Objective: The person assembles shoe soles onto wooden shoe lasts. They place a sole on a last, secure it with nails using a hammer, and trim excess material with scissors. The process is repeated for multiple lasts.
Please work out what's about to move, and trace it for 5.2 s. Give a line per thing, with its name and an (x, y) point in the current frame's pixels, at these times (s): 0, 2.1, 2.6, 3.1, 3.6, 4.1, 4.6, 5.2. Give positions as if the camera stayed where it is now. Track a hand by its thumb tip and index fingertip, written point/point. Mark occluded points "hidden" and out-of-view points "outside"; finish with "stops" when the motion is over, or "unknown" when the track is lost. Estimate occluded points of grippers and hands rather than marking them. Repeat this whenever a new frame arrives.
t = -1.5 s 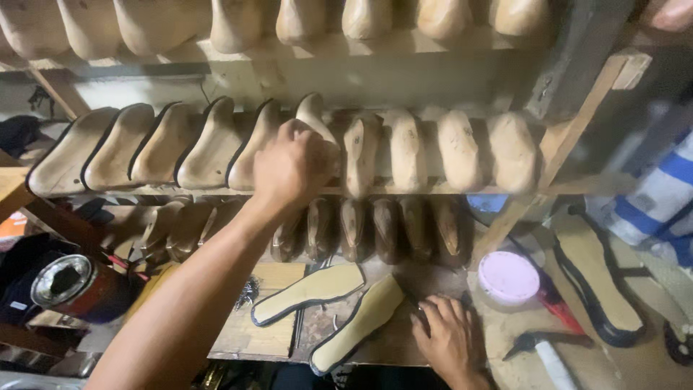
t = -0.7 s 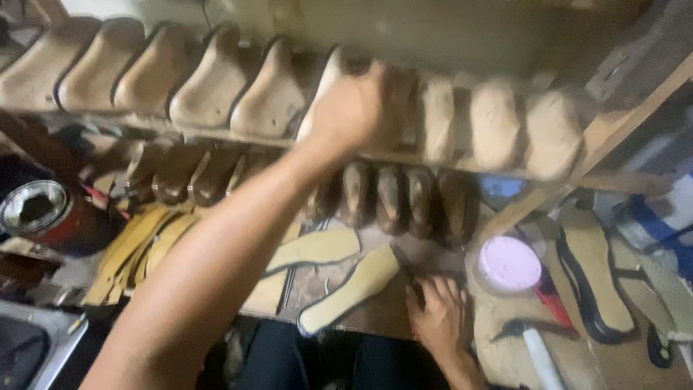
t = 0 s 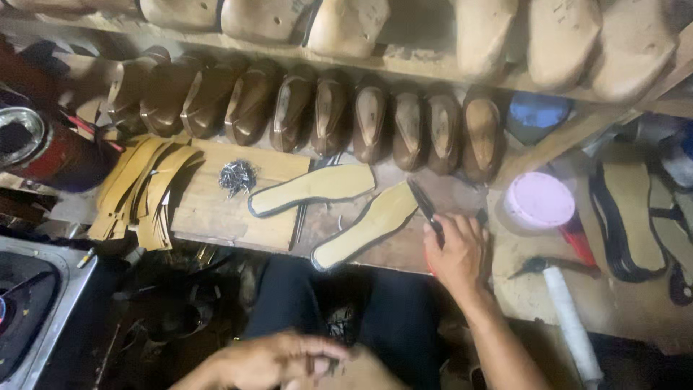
wooden shoe last: (363, 374) hidden hidden hidden hidden outside outside outside
tan insole with black edging: (366, 226) (366, 226) (366, 226) (366, 226) (366, 226) (366, 226) (366, 226) (369, 268)
pincers with white-wrapped handles: hidden hidden hidden hidden (355, 318) (503, 296) (512, 289) (512, 289)
right hand: (427, 227)/(435, 217) (434, 278)/(434, 259) (429, 276)/(431, 257) (415, 259)/(418, 235) (394, 324)/(404, 281) (490, 279)/(493, 250) (423, 290)/(424, 271) (323, 330)/(337, 285)

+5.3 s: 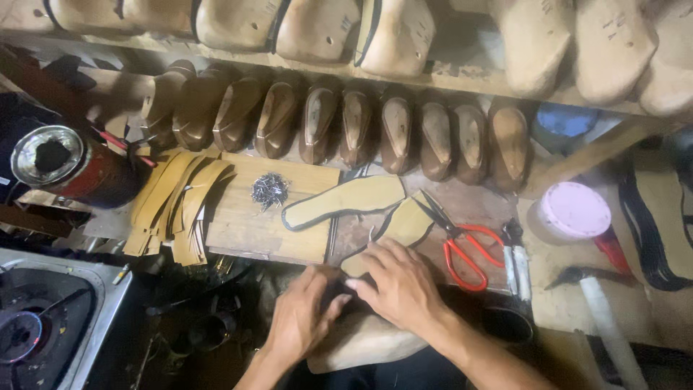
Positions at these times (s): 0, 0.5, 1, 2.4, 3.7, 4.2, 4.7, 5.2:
wooden shoe last: (363, 344) (363, 344) (394, 335) hidden (366, 322) (373, 297) (362, 290) (357, 288)
tan insole with black edging: (394, 232) (478, 199) hidden (376, 310) (364, 346) (386, 312) (381, 306) (382, 305)
left hand: (345, 303)/(336, 281) (350, 274)/(350, 256) (363, 342)/(387, 313) (326, 328)/(317, 280) (305, 337)/(307, 316) (346, 294)/(343, 285) (342, 289)/(339, 280) (342, 287)/(340, 279)
right hand: (356, 284)/(363, 255) (547, 205)/(529, 213) (459, 314)/(460, 294) (337, 323)/(335, 302) (433, 350)/(435, 323) (396, 269)/(399, 250) (267, 188)/(266, 181) (260, 180)/(263, 176)

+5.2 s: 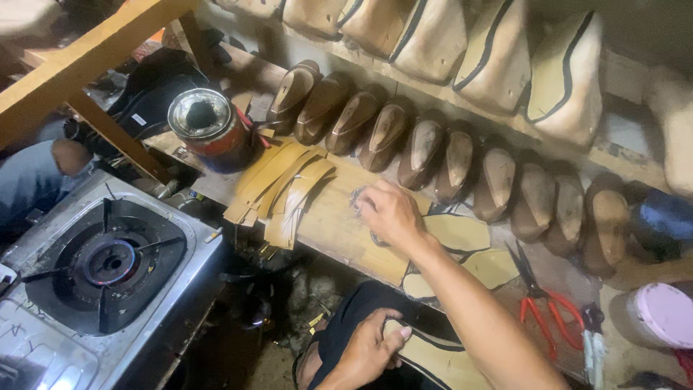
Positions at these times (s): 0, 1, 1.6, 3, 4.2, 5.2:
wooden shoe last: (435, 341) hidden hidden hidden (439, 347) (452, 352)
tan insole with black edging: (439, 361) (473, 367) (472, 367) (473, 367) (440, 364) (452, 364)
hammer with white-wrapped handle: (660, 383) (660, 383) (660, 383) (660, 383) outside (463, 382)
right hand: (361, 202)/(364, 199) (398, 329)/(393, 328) (396, 327)/(394, 324) (387, 328)/(391, 328) outside/(497, 387) outside/(430, 364)

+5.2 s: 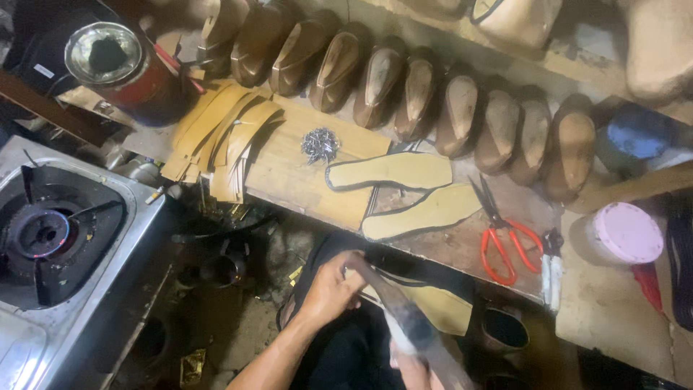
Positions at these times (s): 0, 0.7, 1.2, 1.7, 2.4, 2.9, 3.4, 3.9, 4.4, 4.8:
wooden shoe last: (417, 292) (407, 294) (405, 323) (402, 358) hidden hidden hidden hidden (396, 346) (388, 338)
tan insole with black edging: (417, 304) (408, 307) (420, 343) (397, 367) (393, 313) (395, 296) (397, 295) (402, 318) (410, 347) (403, 340)
hammer with white-wrapped handle: (406, 325) outside outside stops
left hand: (368, 274)/(365, 257) (366, 279)/(363, 266) (358, 345)/(359, 323) (405, 355)/(407, 314) (396, 282)/(401, 273) (398, 279)/(405, 269) (399, 279)/(406, 270) (411, 293)/(414, 284) (435, 315)/(432, 303) (420, 318)/(428, 299)
right hand: (389, 338)/(389, 307) outside/(437, 383) (458, 353)/(458, 331) (409, 369)/(416, 338) (374, 212)/(375, 196) (320, 148)/(314, 138) (327, 134)/(333, 136) (401, 238)/(393, 228) (447, 322)/(449, 316) (428, 315)/(432, 313)

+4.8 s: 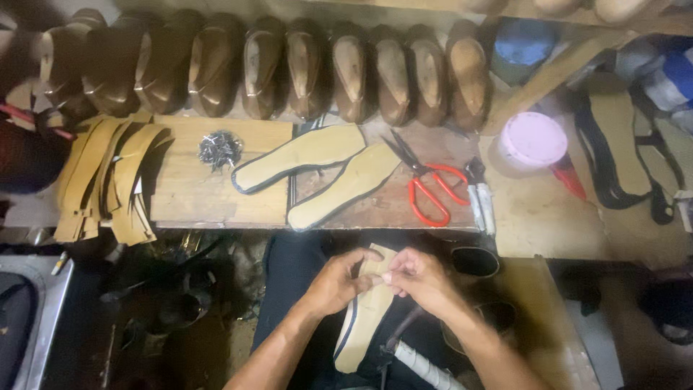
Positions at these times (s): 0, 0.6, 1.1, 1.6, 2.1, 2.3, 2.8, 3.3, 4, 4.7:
wooden shoe last: (350, 312) (350, 314) (351, 315) (349, 314) (347, 311) (347, 313) (365, 318) (331, 306) (378, 331) (376, 346)
tan insole with black edging: (364, 309) (365, 309) (366, 310) (364, 308) (363, 307) (362, 306) (348, 298) (314, 272) (399, 326) (391, 344)
hammer with white-wrapped handle: (420, 365) (420, 365) (434, 337) (443, 334) (410, 307) (457, 303) (556, 234) (564, 249) stops
red-handled scissors: (427, 180) (427, 180) (427, 180) (427, 180) (427, 180) (427, 180) (427, 180) (423, 180) (418, 183) (414, 267)
left hand: (375, 282)/(378, 261) (370, 281)/(375, 279) (372, 280)/(377, 278) (378, 290)/(372, 264) (379, 287)/(371, 257) (378, 293)/(368, 256) (357, 304)/(351, 250) (331, 287)/(336, 276) (388, 335)/(391, 311) (383, 339)/(385, 295)
right hand: (385, 276)/(389, 273) (401, 310)/(404, 295) (418, 350)/(428, 324) (420, 327)/(429, 298) (412, 318)/(417, 283) (447, 314)/(456, 290) (541, 244)/(550, 214) (428, 202)/(434, 164) (419, 204)/(420, 166) (409, 277)/(389, 247)

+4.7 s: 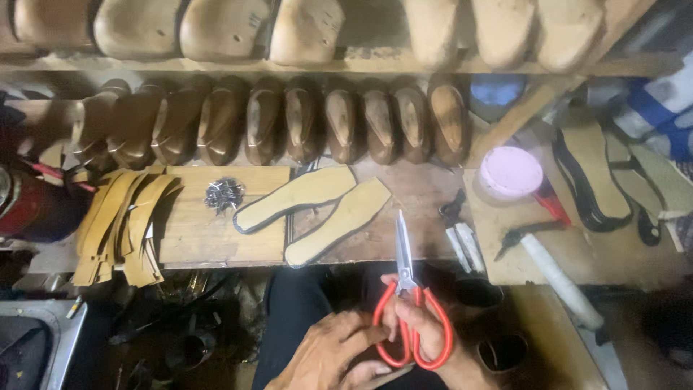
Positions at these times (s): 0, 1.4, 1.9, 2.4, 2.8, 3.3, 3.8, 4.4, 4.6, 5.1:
wooden shoe last: (374, 379) (334, 385) (314, 334) (314, 352) (317, 361) (327, 363) (349, 361) (284, 313) (256, 295) (235, 327)
tan insole with black edging: (388, 377) (323, 377) (309, 277) (308, 296) (311, 307) (318, 312) (349, 308) (343, 296) (341, 293) (276, 290)
red-handled scissors: (409, 298) (448, 305) (417, 333) (360, 358) (367, 364) (368, 363) (403, 317) (418, 313) (375, 333) (373, 348)
left hand: (380, 372)/(380, 327) (396, 378)/(398, 343) (306, 297)/(314, 278) (281, 315)/(297, 292) (284, 325)/(298, 300) (302, 331)/(319, 313) (333, 325)/(352, 308) (358, 354)/(350, 302) (326, 324)/(322, 297) (319, 353)/(314, 318)
right hand: (405, 309)/(385, 279) (438, 311)/(441, 299) (400, 369)/(413, 360) (368, 374)/(370, 333) (375, 382)/(385, 372) (375, 376)/(390, 371) (376, 344)/(385, 322) (387, 324)/(377, 301) (363, 356)/(371, 339) (377, 372)/(385, 346)

